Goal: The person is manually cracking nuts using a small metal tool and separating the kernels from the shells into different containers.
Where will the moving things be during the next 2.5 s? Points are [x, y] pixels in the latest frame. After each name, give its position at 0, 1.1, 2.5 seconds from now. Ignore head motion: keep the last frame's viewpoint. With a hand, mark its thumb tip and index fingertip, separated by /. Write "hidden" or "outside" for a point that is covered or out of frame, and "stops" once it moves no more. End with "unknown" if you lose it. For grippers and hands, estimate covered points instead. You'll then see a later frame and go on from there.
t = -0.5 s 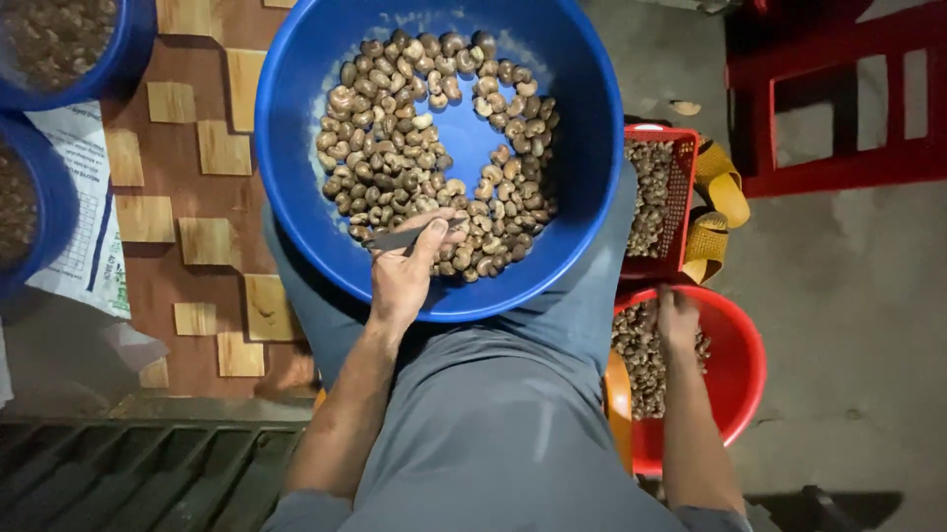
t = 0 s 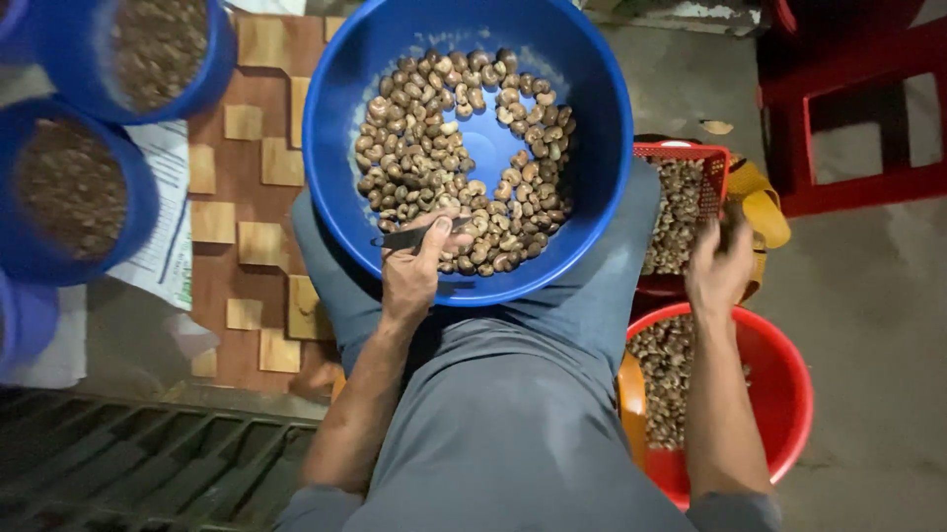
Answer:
small dark metal knife: [413, 235] [418, 257] [444, 235]
brown cashew nut: hidden [516, 171] [506, 229]
left hand: [444, 225]/[456, 212] [443, 241]/[454, 224] [478, 222]/[487, 210]
right hand: [708, 225]/[719, 211] [510, 186]/[513, 166] [500, 237]/[513, 206]

